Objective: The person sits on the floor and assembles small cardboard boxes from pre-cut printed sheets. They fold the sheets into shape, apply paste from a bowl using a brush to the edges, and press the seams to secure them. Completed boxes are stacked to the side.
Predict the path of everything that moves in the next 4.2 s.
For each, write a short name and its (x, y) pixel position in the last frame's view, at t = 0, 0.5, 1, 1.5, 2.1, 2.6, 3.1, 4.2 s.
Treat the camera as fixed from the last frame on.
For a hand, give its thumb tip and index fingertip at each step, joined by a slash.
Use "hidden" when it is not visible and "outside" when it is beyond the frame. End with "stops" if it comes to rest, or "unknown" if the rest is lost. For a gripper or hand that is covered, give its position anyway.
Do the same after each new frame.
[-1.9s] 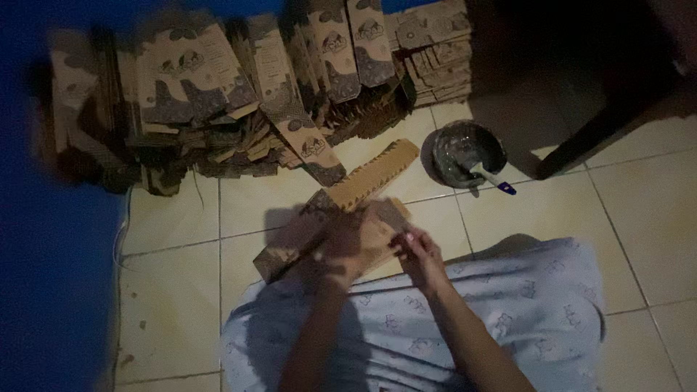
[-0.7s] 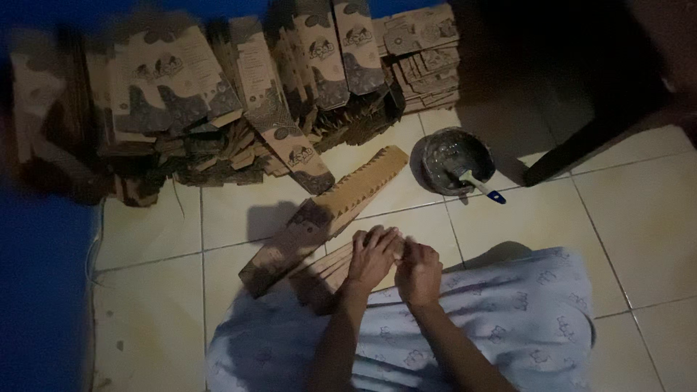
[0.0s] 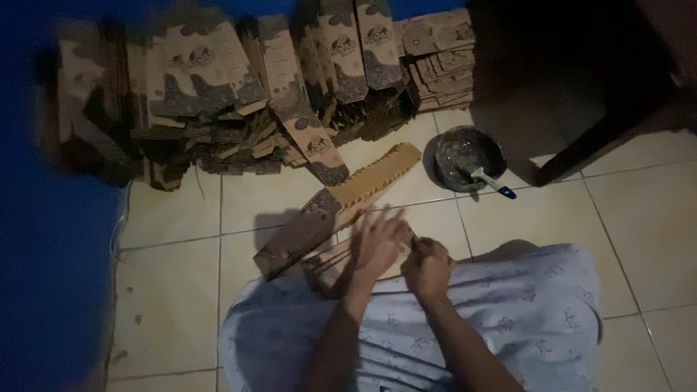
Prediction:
printed cardboard box sheet: (298, 233) (312, 226) (375, 249) (368, 257) (368, 261) (370, 252) (370, 252) hidden
printed cardboard box sheet: hidden hidden (304, 227) (304, 227) (304, 227) (304, 227) (304, 214) (375, 257)
left hand: (399, 238)/(402, 216) (330, 222)/(323, 204) (397, 237)/(401, 202) (404, 243)/(409, 223) (402, 249)/(408, 228) (349, 225)/(342, 207) (324, 209)/(307, 186) (399, 240)/(407, 217)
right hand: (417, 252)/(415, 241) (431, 235)/(435, 228) (414, 249)/(421, 234) (413, 244)/(414, 231) (410, 248)/(417, 237) (414, 242)/(414, 238) (433, 231)/(431, 225) (410, 238)/(413, 219)

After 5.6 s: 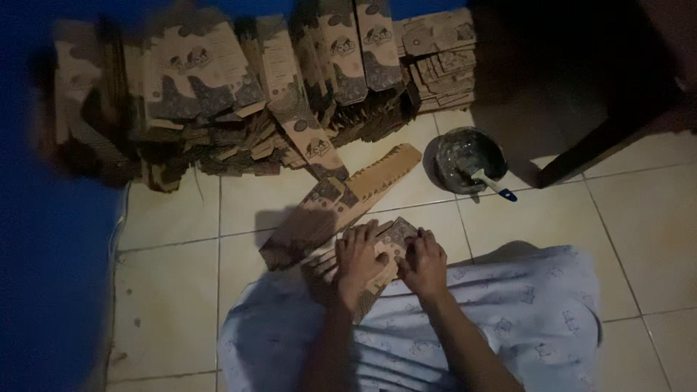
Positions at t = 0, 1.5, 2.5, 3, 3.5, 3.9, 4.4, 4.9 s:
printed cardboard box sheet: (376, 265) (390, 268) (392, 281) (392, 281) hidden hidden hidden hidden
printed cardboard box sheet: (304, 222) (304, 222) (308, 227) (341, 219) (380, 261) stops
stack of folded cardboard boxes: (338, 266) (379, 280) stops
left hand: (385, 256)/(374, 221) (395, 274)/(400, 255) (334, 227)/(322, 208) (351, 247)/(338, 222) (399, 245)/(398, 215) (406, 250)/(407, 224) (402, 250)/(406, 227) (354, 222)/(344, 204)
right hand: (397, 258)/(411, 235) (445, 271)/(451, 276) (430, 252)/(433, 249) (409, 243)/(409, 229) (414, 249)/(417, 230) (413, 251)/(414, 229) (410, 262)/(414, 233) (422, 242)/(426, 235)

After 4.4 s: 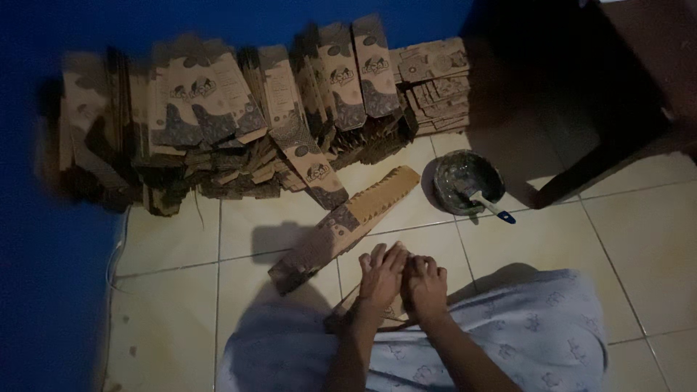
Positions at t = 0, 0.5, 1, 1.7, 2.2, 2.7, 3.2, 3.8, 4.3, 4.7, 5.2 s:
printed cardboard box sheet: (315, 249) (312, 248) (367, 255) (377, 285) (376, 287) (376, 289) (381, 294) hidden hidden hidden hidden
printed cardboard box sheet: hidden hidden hidden (315, 246) (315, 246) (315, 246) (322, 243) (387, 281) (381, 288) (379, 289) (381, 294)
left hand: (400, 272)/(403, 249) (351, 245)/(340, 227) (382, 255)/(366, 223) (405, 269)/(411, 242) (403, 269)/(407, 247) (397, 274)/(402, 250) (345, 245)/(320, 221) (403, 256)/(408, 224) (398, 265)/(408, 247) (400, 267)/(408, 249) (392, 247)/(388, 240)
right hand: (407, 284)/(411, 256) (420, 264)/(423, 257) (418, 256)/(411, 251) (414, 275)/(419, 251) (409, 275)/(416, 250) (403, 285)/(410, 257) (439, 253)/(441, 249) (411, 272)/(422, 256) (414, 265)/(417, 248) (412, 278)/(413, 264) (414, 281)/(418, 260)

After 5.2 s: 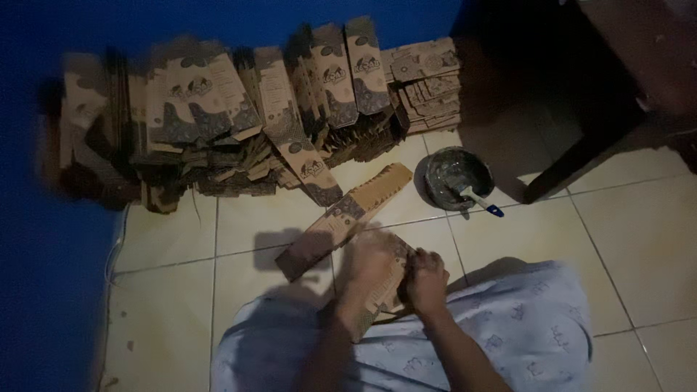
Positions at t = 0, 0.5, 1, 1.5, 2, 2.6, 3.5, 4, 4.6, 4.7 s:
printed cardboard box sheet: (320, 237) (323, 234) (396, 264) (383, 281) (381, 281) (380, 284) hidden hidden hidden hidden
printed cardboard box sheet: hidden hidden (331, 233) (331, 233) (331, 233) (329, 231) (396, 271) (386, 282) stops
left hand: (389, 240)/(385, 234) (345, 249)/(330, 220) (407, 267)/(403, 222) (395, 256)/(407, 238) (398, 262)/(404, 239) (350, 238)/(339, 214) (402, 276)/(398, 235) (402, 260)/(409, 236) (395, 261)/(400, 244) (395, 264)/(403, 244)
right hand: (410, 272)/(414, 252) (437, 245)/(436, 238) (415, 254)/(414, 246) (415, 267)/(419, 244) (412, 270)/(413, 245) (426, 253)/(432, 244) (418, 252)/(427, 255) (421, 263)/(418, 243) (413, 268)/(416, 242) (410, 279)/(413, 246)

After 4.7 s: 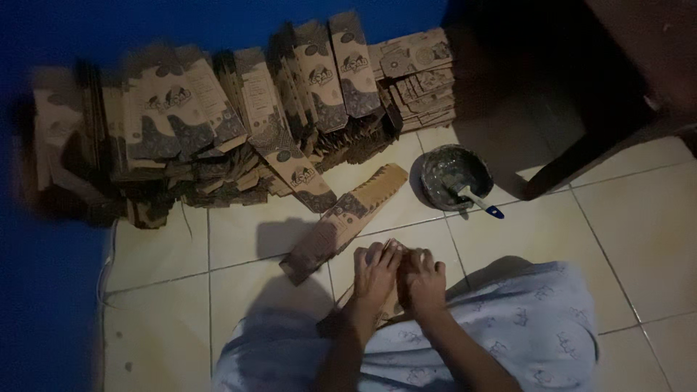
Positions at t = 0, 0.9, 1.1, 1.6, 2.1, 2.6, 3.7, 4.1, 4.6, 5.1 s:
printed cardboard box sheet: (325, 237) (348, 231) (394, 280) (386, 289) (380, 291) (379, 295) (360, 278) (370, 273) (370, 279) (380, 301)
stack of folded cardboard boxes: (369, 308) (369, 308) (369, 308) (369, 308) (369, 308) (369, 308) (371, 305) (378, 301) (379, 310) (385, 323)
left hand: (390, 269)/(398, 247) (366, 258)/(352, 219) (405, 283)/(403, 237) (396, 260)/(402, 245) (394, 272)/(399, 244) (392, 275)/(398, 256) (377, 299)/(378, 279) (377, 281)/(377, 265) (378, 290)/(379, 276) (395, 323)/(401, 291)
right hand: (406, 285)/(408, 251) (430, 251)/(427, 242) (422, 259)/(420, 248) (409, 268)/(413, 248) (408, 279)/(410, 254) (407, 281)/(408, 256) (425, 268)/(423, 256) (395, 327)/(419, 322) (401, 348)/(396, 326) (412, 358)/(398, 345)

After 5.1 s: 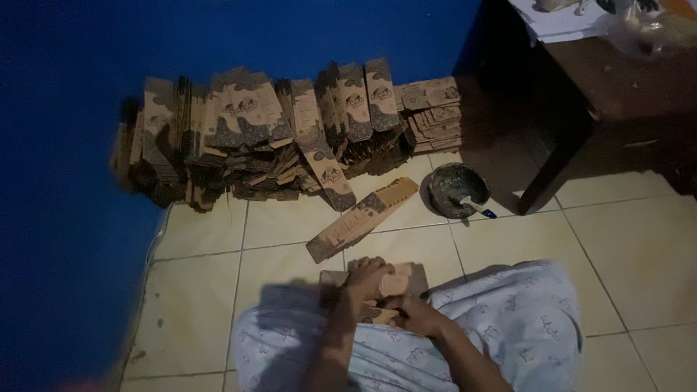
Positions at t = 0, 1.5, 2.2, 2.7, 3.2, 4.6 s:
printed cardboard box sheet: (346, 226) (376, 271) (368, 266) (370, 268) (374, 267) hidden
printed cardboard box sheet: hidden (341, 221) (341, 221) (341, 221) (361, 219) (372, 270)
stack of folded cardboard boxes: (375, 301) (352, 302) stops
left hand: (383, 300)/(391, 274) (387, 256)/(385, 226) (387, 255)/(389, 234) (382, 252)/(385, 236) (374, 236)/(364, 211) (386, 259)/(391, 239)
right hand: (395, 325)/(383, 314) (398, 250)/(397, 240) (396, 243)/(395, 231) (393, 252)/(393, 240) (415, 237)/(413, 234) (395, 249)/(397, 238)

